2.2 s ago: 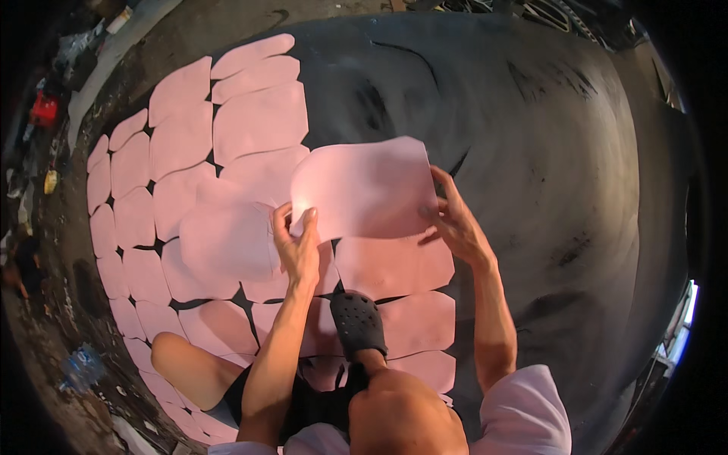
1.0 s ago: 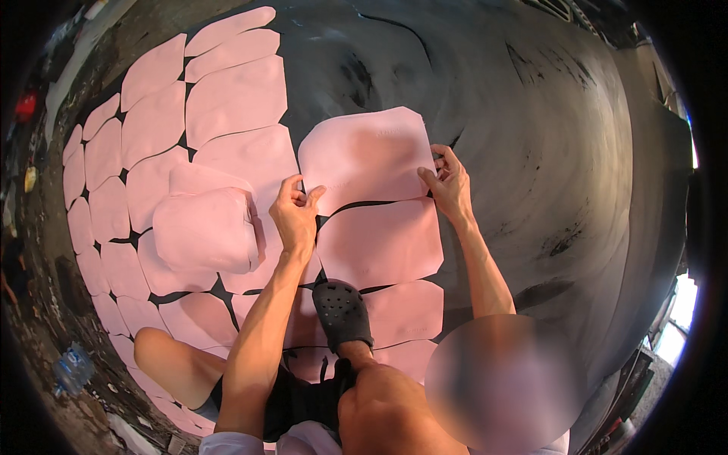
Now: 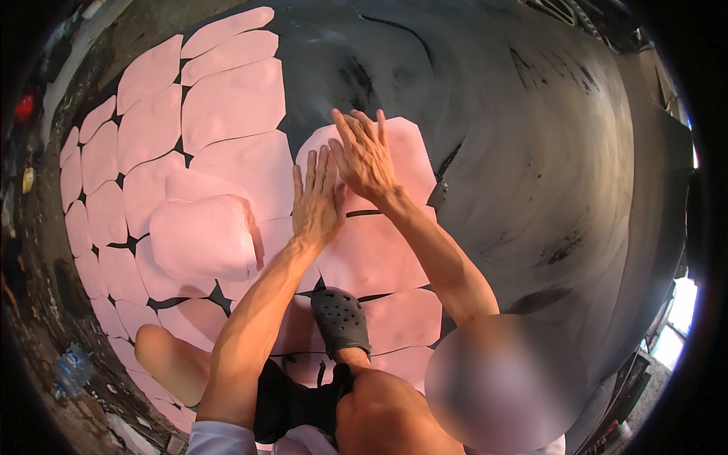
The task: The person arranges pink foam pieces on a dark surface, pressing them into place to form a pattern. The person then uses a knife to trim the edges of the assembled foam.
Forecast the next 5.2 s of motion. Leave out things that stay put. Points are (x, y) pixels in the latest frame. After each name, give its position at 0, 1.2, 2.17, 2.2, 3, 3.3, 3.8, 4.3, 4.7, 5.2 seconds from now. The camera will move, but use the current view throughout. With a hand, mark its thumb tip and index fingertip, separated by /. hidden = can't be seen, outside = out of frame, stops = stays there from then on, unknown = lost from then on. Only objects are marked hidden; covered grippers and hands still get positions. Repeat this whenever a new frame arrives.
wide pink foam piece: hidden (213, 227) (369, 112) (368, 103) (349, 81) stops
left hand: (343, 185)/(331, 151) (181, 247)/(159, 249) (301, 148)/(282, 130) (303, 128)/(284, 111) (298, 103)/(287, 95) (302, 110)/(281, 79) (332, 93)/(315, 67) (196, 254)/(169, 262) (199, 249)/(178, 243) (144, 261)/(173, 197)
right hand: (334, 146)/(337, 114) (361, 247)/(382, 211) (425, 134)/(429, 100) (433, 116)/(432, 89) (399, 80)/(406, 67) (408, 84)/(420, 64) (366, 75)/(389, 52) (308, 221)/(320, 190) (238, 237)/(233, 207) (177, 257)/(158, 213)

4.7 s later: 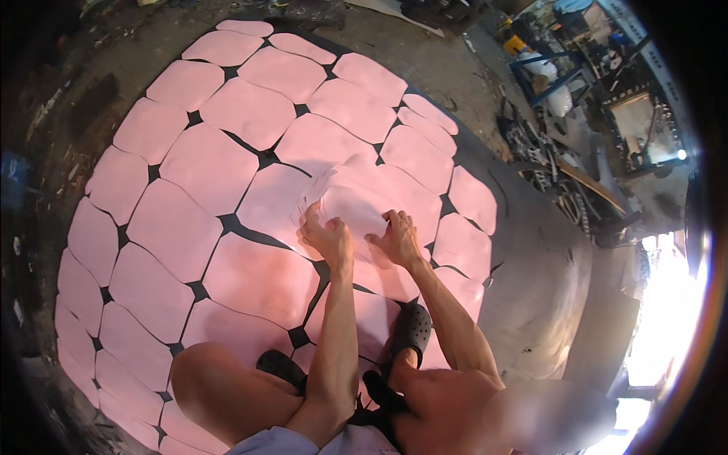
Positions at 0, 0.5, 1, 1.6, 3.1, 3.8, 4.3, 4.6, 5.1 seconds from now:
narrow pink foam piece: hidden (433, 200) (423, 188) (477, 208) (474, 174) (477, 169) stops
long narrow pink foam piece: hidden hidden (445, 191) (396, 139) (396, 139) (396, 139) (371, 139) (410, 138) (476, 180)
left hand: (336, 220)/(314, 202) (438, 193)/(416, 178) (422, 174)/(426, 185) (459, 183)/(458, 198) (451, 158)/(448, 156) (460, 173)/(471, 156) (369, 135)/(344, 119) (409, 145)/(391, 126) (448, 171)/(442, 174)
right hand: (370, 237)/(385, 216) (432, 210)/(439, 180) (465, 193)/(462, 194) (491, 213)/(488, 195) (488, 192)/(489, 196) (486, 181)/(497, 171) (468, 214)/(482, 202) (471, 210)/(483, 195) (491, 194)/(485, 193)

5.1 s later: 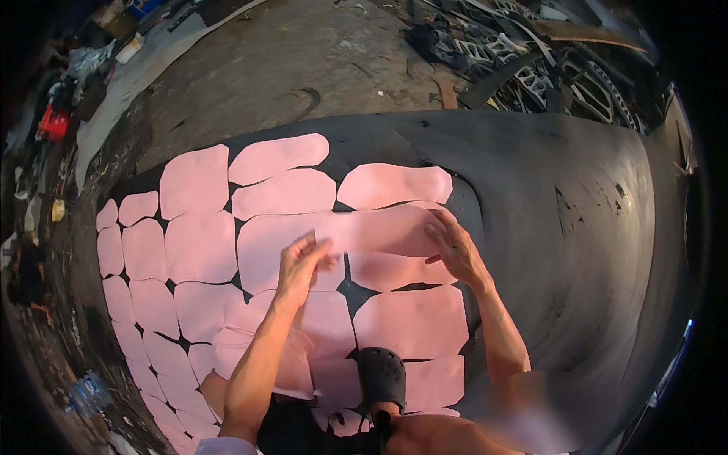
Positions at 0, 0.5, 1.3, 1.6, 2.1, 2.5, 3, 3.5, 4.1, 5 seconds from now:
long narrow pink foam piece: (381, 231) (382, 144) (394, 147) (387, 145) stops
stack of pink foam pieces: (273, 358) (273, 358) (273, 358) (273, 358) (273, 358) (273, 358) (272, 345) (293, 403) outside outside
left hand: (332, 243)/(334, 243) (339, 154)/(327, 151) (351, 162)/(357, 139) (364, 176)/(355, 144) (169, 339)/(165, 335) (216, 409)/(221, 425) (214, 409)/(217, 421) (212, 382)/(207, 385) (219, 366)/(212, 363) (371, 449)/(369, 436)
right hand: (426, 227)/(424, 215) (421, 146)/(429, 135) (430, 142)/(439, 120) (383, 163)/(387, 136) (381, 240)/(404, 210) (289, 369)/(285, 320) (285, 357)/(306, 307) (304, 410)/(345, 393) outside outside

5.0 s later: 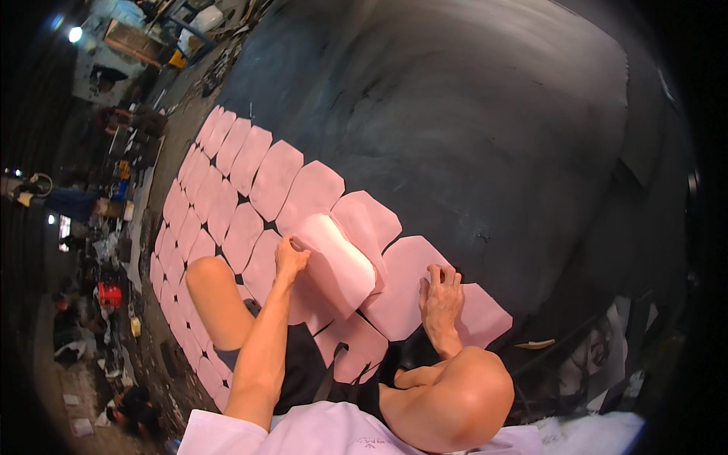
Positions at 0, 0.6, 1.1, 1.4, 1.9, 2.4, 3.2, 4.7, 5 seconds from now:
wide pink foam piece: hidden hidden hidden hidden hidden hidden (342, 259) (505, 253) (526, 245)
left hand: (311, 250)/(295, 235) (310, 252)/(298, 237) (307, 254)/(295, 242) (313, 258)/(298, 246) (317, 250)/(304, 234) (306, 251)/(289, 239) (312, 251)/(296, 242) (474, 300)/(468, 301) (498, 295)/(490, 297)
right hand: (427, 282)/(435, 267) (504, 212)/(508, 212) (516, 195)/(529, 200) (525, 187)/(536, 182) (525, 205)/(532, 206) (519, 179)/(529, 193) (626, 179)/(594, 150) (553, 219)/(548, 203) (561, 210)/(559, 197)

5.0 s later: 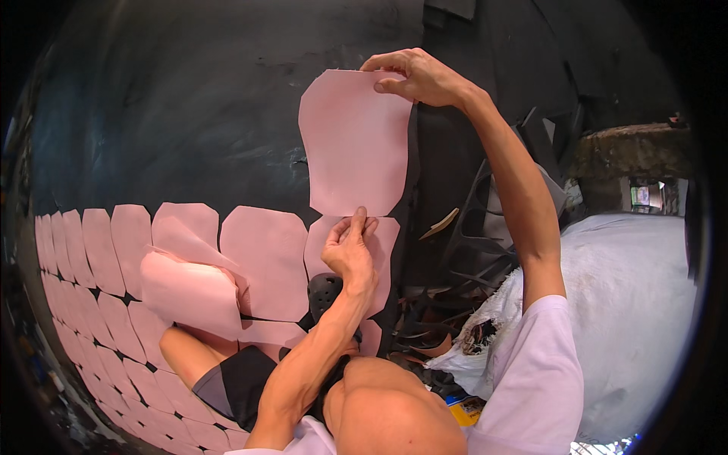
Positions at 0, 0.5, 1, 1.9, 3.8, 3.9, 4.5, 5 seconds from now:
wide pink foam piece: (356, 142) (357, 140) (357, 141) (341, 148) stops
wide pink foam piece: hidden hidden hidden (193, 292) (262, 142) (264, 140) (252, 141) (252, 141)
left hand: (361, 209)/(355, 215) (358, 206)/(351, 214) (356, 203)/(351, 220) (171, 303)/(152, 299) (272, 200)/(253, 201) (271, 198)/(249, 193) (203, 254)/(174, 236) (168, 298)/(150, 296)
right hand: (374, 84)/(365, 73) (379, 84)/(372, 76) (387, 76)/(382, 51) (334, 215)/(333, 174) (276, 83)/(266, 66) (276, 78)/(266, 59) (249, 110)/(250, 75) (267, 211)/(256, 171)

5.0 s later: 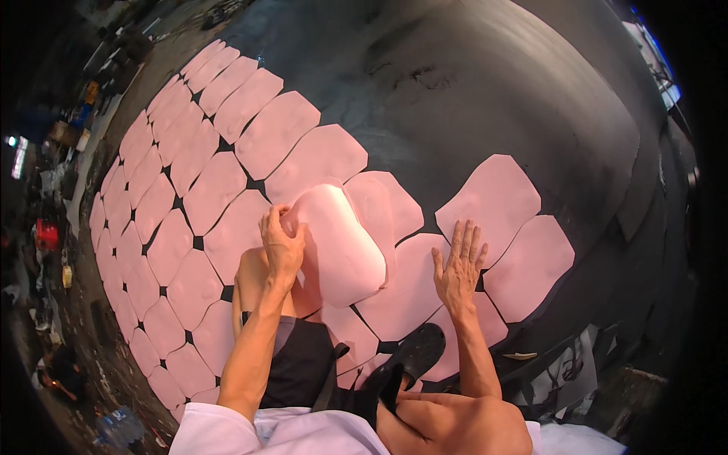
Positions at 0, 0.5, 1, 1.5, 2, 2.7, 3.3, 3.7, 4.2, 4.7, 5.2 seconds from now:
stack of pink foam pieces: (339, 245) (339, 245) (339, 245) (339, 245) (339, 245) (339, 245) (329, 238) (277, 215) (204, 140) (212, 118) (212, 118)
wide pink foam piece: (339, 242) (398, 295) (436, 149) stops
wide pink foam piece: hidden hidden hidden hidden hidden hidden hidden hidden hidden (241, 163) (263, 158)
left hand: (300, 226)/(287, 208) (353, 313)/(333, 248) (407, 195)/(391, 189) (415, 189)/(392, 182) (416, 193)/(389, 179) (329, 213)/(295, 192) (322, 234)/(313, 213) (278, 212)/(285, 188) (217, 151)/(211, 137) (205, 157)/(200, 145) (261, 135)/(251, 135)
right hand: (437, 253)/(459, 223) (443, 300)/(415, 262) (474, 129)/(467, 111) (471, 128)/(467, 112) (472, 128)/(472, 113) (438, 139)/(460, 118) (375, 275)/(421, 254) (334, 246)/(363, 225) (262, 156)/(283, 136) (280, 168)/(278, 152) (289, 174)/(289, 170)

